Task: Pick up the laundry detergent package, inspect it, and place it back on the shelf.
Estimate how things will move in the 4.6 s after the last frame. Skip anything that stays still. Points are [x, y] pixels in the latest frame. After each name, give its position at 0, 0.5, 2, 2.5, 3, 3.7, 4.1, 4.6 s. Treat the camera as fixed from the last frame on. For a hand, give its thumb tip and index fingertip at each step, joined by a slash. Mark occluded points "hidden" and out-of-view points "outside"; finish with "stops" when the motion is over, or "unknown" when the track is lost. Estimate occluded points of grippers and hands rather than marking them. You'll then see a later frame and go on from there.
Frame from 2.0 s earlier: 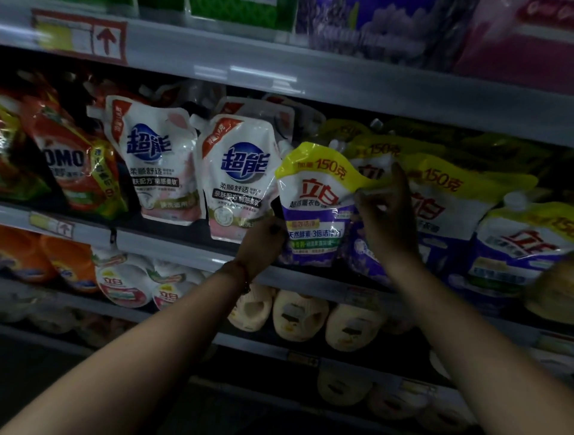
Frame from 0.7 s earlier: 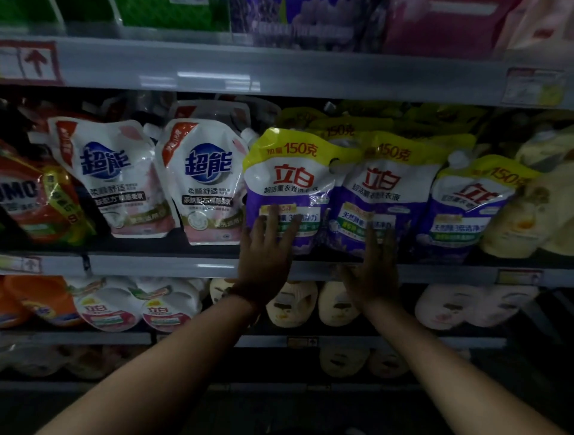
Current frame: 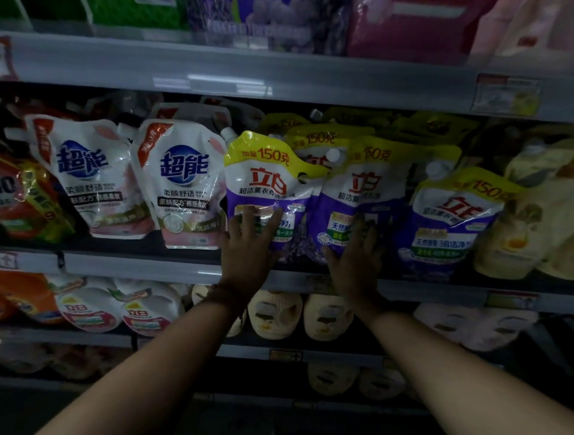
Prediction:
purple and white Liby detergent pouch with yellow top: [265, 194] [266, 193] [236, 213] stops
red OMO detergent pouch: [22, 196] [22, 196] [22, 196] [10, 190] outside outside outside outside
left hand: [279, 257]/[272, 210] [280, 257]/[273, 215] outside outside outside outside outside outside
right hand: [322, 249]/[359, 219] [323, 258]/[357, 217] outside/[6, 226] [22, 200]/[34, 216] outside outside outside outside/[9, 158]

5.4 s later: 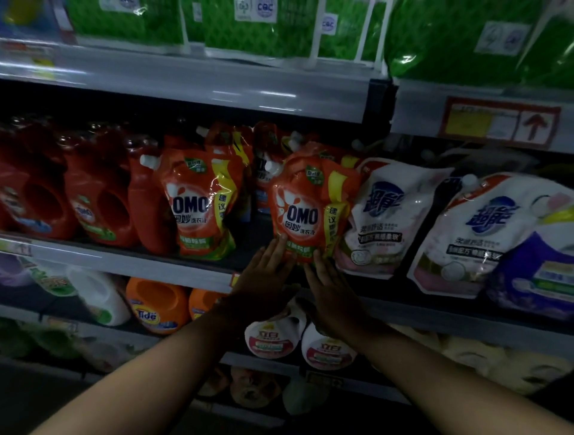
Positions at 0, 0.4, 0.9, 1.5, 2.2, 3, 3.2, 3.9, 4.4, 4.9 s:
red OMO detergent pouch: [197, 204] [197, 204] [197, 204] [200, 203] [144, 215] [45, 311] [32, 322] [38, 318] [31, 300] [83, 285]
left hand: [296, 288]/[290, 258] [295, 282]/[286, 251] [204, 299]/[197, 256] [180, 266]/[172, 226] [135, 248]/[158, 238] [57, 304]/[108, 309] [40, 314]/[94, 325] [8, 248]/[37, 271] [15, 232]/[11, 243] [88, 329]/[116, 292]
right hand: [295, 301]/[308, 271] [298, 289]/[311, 254] [239, 319]/[253, 274] [205, 226]/[219, 218] [174, 218]/[172, 233] [83, 306]/[87, 324] [76, 301]/[70, 323] [140, 307]/[119, 315] [124, 260]/[108, 266] [135, 241]/[123, 248]

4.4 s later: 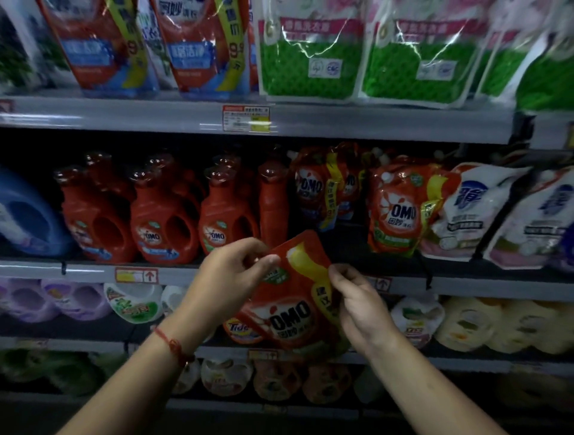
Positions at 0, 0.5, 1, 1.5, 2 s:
red OMO detergent pouch: [292, 303] [305, 290] [331, 239] [329, 218] [326, 213]
left hand: [278, 252]/[274, 261] [315, 324]/[300, 297] [330, 266]/[323, 246] [321, 232]/[304, 216] [312, 301]/[315, 263]
right hand: [328, 266]/[322, 272] [341, 250]/[338, 256] [377, 219]/[372, 220] [364, 204]/[362, 207] [333, 289]/[332, 255]

